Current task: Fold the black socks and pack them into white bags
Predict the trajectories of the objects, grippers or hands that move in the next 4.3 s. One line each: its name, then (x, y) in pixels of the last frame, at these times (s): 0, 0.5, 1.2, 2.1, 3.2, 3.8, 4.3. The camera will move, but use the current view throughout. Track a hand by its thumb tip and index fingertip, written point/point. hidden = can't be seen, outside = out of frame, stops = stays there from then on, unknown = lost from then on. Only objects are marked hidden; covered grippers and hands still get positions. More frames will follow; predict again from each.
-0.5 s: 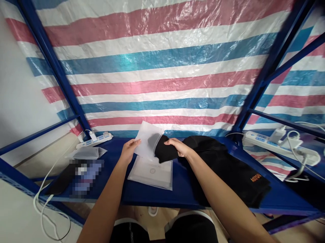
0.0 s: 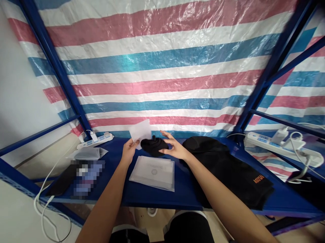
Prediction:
black socks with orange lettering: (154, 146) (155, 143) (153, 150) (168, 134) (150, 139) (229, 162) (229, 172)
translucent white zip bag: (141, 132) (151, 135) (153, 140) (155, 167) stops
left hand: (140, 141)/(139, 137) (136, 140)/(133, 133) (149, 146)/(152, 144) (145, 147)/(145, 142) (146, 150)/(143, 135) (199, 125)/(196, 119) (178, 146)/(177, 143)
right hand: (160, 151)/(159, 147) (162, 148)/(156, 139) (159, 151)/(151, 145) (169, 137)/(172, 136) (167, 134)/(168, 133) (260, 188)/(273, 193) (250, 174)/(253, 174)

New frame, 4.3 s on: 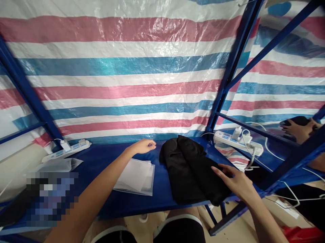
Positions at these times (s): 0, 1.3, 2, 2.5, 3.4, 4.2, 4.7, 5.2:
black socks with orange lettering: (201, 169) (200, 160) stops
translucent white zip bag: (135, 173) (137, 142) (139, 145) (153, 136) hidden hidden hidden hidden
stack of white zip bags: (137, 182) (133, 143) (137, 147) (127, 141) (138, 147) stops
left hand: (157, 149)/(156, 146) (129, 141)/(130, 137) (128, 142)/(131, 141) (120, 141)/(123, 142) (131, 144)/(132, 143) stops
right hand: (215, 168)/(219, 167) (146, 139)/(149, 128) (147, 141)/(146, 143) (161, 133)/(158, 133) (143, 144)/(148, 133) (148, 141)/(147, 139) (148, 141)/(146, 139) (147, 142)/(147, 145)

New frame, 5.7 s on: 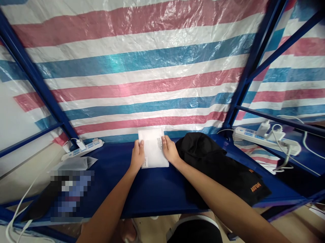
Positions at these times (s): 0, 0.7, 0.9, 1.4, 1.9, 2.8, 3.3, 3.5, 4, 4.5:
stack of white zip bags: (153, 148) (155, 146) (152, 144) (150, 168) (149, 169) (148, 177) stops
translucent white zip bag: (77, 164) (77, 164) (77, 164) (77, 164) (80, 165) (141, 145) (147, 144) stops
left hand: (144, 142)/(143, 146) (149, 144)/(144, 136) (146, 143)/(138, 136) (134, 142)/(130, 138) (91, 165)/(89, 158) (154, 146)/(157, 147) (139, 146)/(139, 142) (141, 143)/(140, 139) (148, 146)/(147, 148) (144, 144)/(144, 144)
right hand: (163, 138)/(163, 144) (165, 136)/(164, 142) (159, 141)/(160, 143) (154, 158)/(156, 159) (156, 160)/(152, 151) (157, 146)/(154, 145) (163, 142)/(160, 143) (159, 143)/(155, 137) (155, 145)/(152, 145) (158, 145)/(154, 141)

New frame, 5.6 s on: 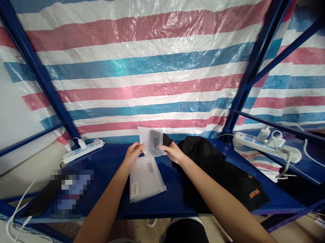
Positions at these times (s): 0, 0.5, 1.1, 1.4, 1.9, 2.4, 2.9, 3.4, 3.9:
translucent white zip bag: (151, 142) (134, 136) (142, 145) (146, 143) (148, 142) (141, 144) (147, 144) (149, 146) (144, 153)
black socks with orange lettering: (162, 140) (159, 147) (154, 151) (154, 155) (156, 148) (159, 143) (167, 141) (168, 141) (171, 139)
left hand: (144, 145)/(142, 147) (130, 140)/(128, 141) (133, 140)/(128, 137) (150, 150)/(154, 146) (144, 146)/(148, 145) (132, 139)/(131, 138) (141, 148)/(139, 139) (141, 151)/(139, 139) (133, 144)/(132, 142)
right hand: (158, 147)/(157, 141) (168, 153)/(158, 135) (165, 153)/(149, 144) (163, 154)/(148, 146) (168, 151)/(154, 144) (159, 150)/(158, 137) (167, 144)/(166, 139) (167, 143)/(167, 140) (171, 139)/(170, 138)

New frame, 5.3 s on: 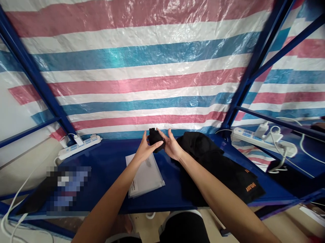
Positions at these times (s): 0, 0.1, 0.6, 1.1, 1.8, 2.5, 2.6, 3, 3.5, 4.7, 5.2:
stack of white zip bags: (146, 177) (146, 177) (146, 177) (146, 177) (146, 177) (146, 177) (146, 177) (146, 177) (146, 177) (145, 171) (147, 162)
translucent white zip bag: (145, 173) (145, 173) (145, 173) (145, 173) (145, 173) (145, 173) (145, 173) (145, 173) (145, 173) (143, 170) (147, 162)
black socks with orange lettering: (155, 138) (153, 140) (150, 140) (157, 143) (236, 160) (216, 173) (211, 172) (224, 170) stops
left hand: (161, 143)/(149, 129) (160, 143)/(152, 130) (142, 142)/(144, 137) (136, 137)/(136, 134) (201, 130)/(203, 122) (144, 140)/(146, 139) (143, 142)/(144, 141) (143, 148)/(142, 148) (145, 153)/(142, 154) (143, 152)/(143, 146) (140, 144)/(140, 146)
right hand: (170, 128)/(156, 130) (168, 130)/(154, 133) (166, 133)/(163, 131) (172, 142)/(174, 136) (253, 182)/(253, 171) (208, 161)/(212, 144) (208, 159)/(211, 142) (230, 148)/(224, 143) (224, 165)/(219, 144) (143, 157)/(146, 153) (147, 150)/(148, 147)

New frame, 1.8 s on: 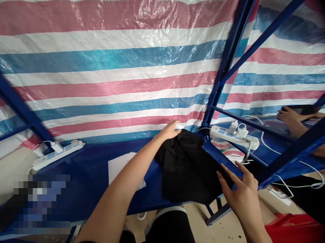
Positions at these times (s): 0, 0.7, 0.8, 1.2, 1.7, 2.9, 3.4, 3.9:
stack of white zip bags: (121, 171) (121, 171) (121, 171) (121, 171) (121, 171) (123, 176) (124, 166) (125, 149)
translucent white zip bag: (120, 169) (120, 169) (120, 169) (120, 169) (120, 169) (122, 174) (125, 166) (125, 149)
black socks with orange lettering: (201, 159) (180, 172) (181, 171) (191, 168) stops
left hand: (181, 131)/(183, 123) (127, 143)/(129, 142) (126, 145)/(128, 144) (126, 152)/(126, 151) (127, 156)/(125, 157) (124, 156)/(126, 149) (121, 148)/(122, 149) (117, 142)/(117, 141)
right hand: (221, 175)/(221, 166) (184, 160)/(188, 143) (186, 157)/(189, 141) (205, 146)/(201, 141) (199, 162)/(197, 143) (125, 161)/(129, 156) (129, 154)/(131, 150) (134, 144)/(136, 142)

